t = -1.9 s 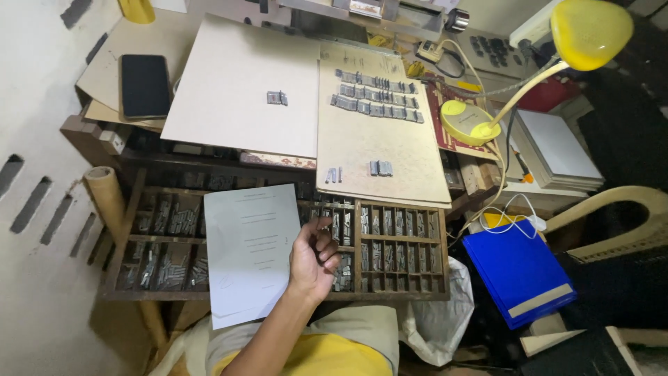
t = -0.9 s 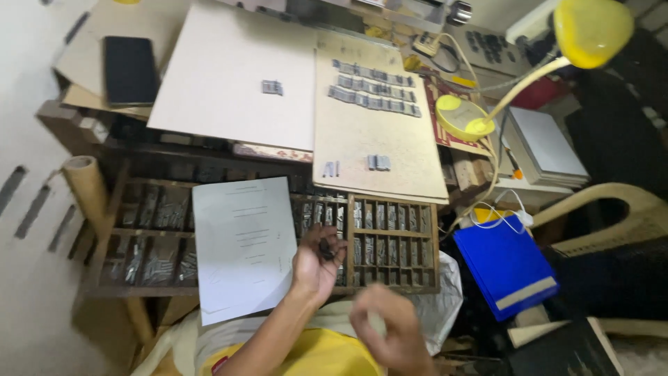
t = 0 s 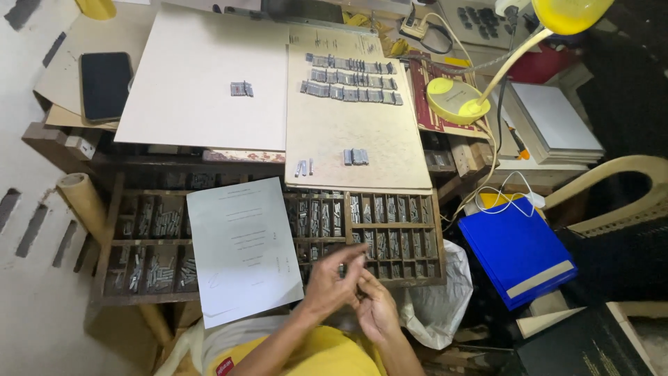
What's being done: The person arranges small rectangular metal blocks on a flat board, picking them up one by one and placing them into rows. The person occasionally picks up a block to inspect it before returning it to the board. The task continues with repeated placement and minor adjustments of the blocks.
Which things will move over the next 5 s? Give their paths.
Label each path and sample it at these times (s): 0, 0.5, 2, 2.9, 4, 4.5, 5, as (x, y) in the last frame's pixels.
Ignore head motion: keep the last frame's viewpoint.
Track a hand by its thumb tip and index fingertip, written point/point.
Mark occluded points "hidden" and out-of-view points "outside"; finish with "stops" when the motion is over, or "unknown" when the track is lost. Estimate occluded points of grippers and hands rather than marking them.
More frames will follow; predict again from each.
tan board with rows of metal type: (353, 121) (353, 121) (353, 121) (353, 121) (353, 121) (359, 119) (367, 131)
handful of small metal type blocks: (364, 295) (384, 313) (357, 281) hidden hidden hidden hidden
left hand: (361, 261)/(369, 246) (205, 278)/(207, 267) (181, 305)/(187, 287) (176, 303)/(184, 286) (172, 304)/(183, 286) (181, 294)/(179, 280) (285, 206)/(310, 198)
right hand: (360, 278)/(353, 265) (378, 313)/(375, 298) (359, 270)/(352, 261) (350, 261)/(339, 254) (366, 159)/(366, 113) (430, 180)/(413, 197) (414, 187)/(406, 179)

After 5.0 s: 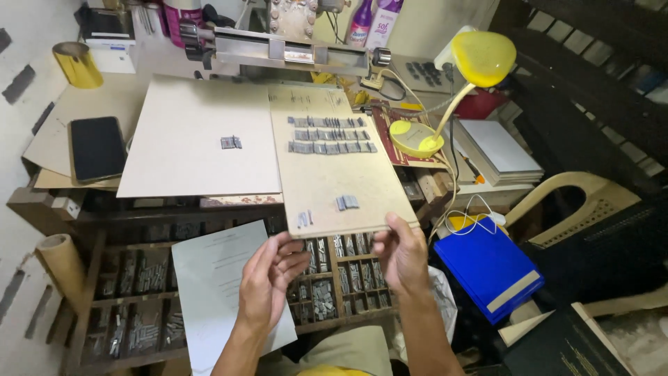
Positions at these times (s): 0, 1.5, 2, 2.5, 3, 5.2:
tan board with rows of metal type: (340, 170) (366, 208) (371, 210) (394, 237) (502, 260) (484, 157)
left hand: (273, 243)/(295, 235) (318, 228)/(306, 195) (333, 228)/(299, 190) (328, 240)/(343, 221) (433, 208)/(463, 211) (256, 288)/(250, 299)
right hand: (387, 215)/(379, 209) (425, 170)/(413, 159) (467, 265)/(429, 234) (460, 291)/(449, 261) (548, 326)/(558, 300) unknown

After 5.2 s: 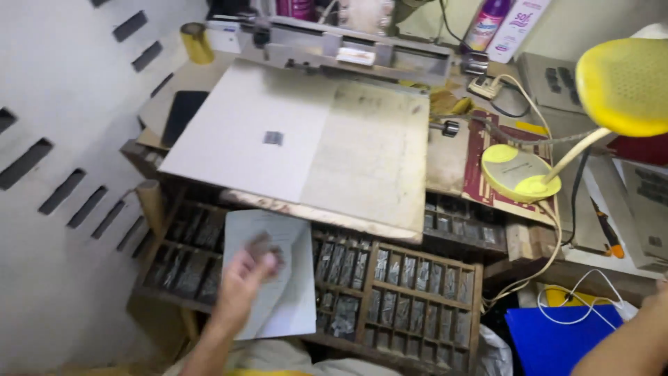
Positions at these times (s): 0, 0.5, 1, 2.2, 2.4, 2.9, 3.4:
large white board: (254, 131) (239, 140) (271, 142) (298, 171) (299, 162) stops
printed paper sheet: (273, 274) (273, 274) (273, 274) (273, 274) (273, 274) (262, 243) (313, 284)
left hand: (271, 259)/(263, 267) (138, 141)/(159, 132) (179, 146)/(187, 113) (255, 182)/(236, 132) (218, 227)/(195, 191) (235, 264)/(210, 237) (270, 300)/(272, 283)

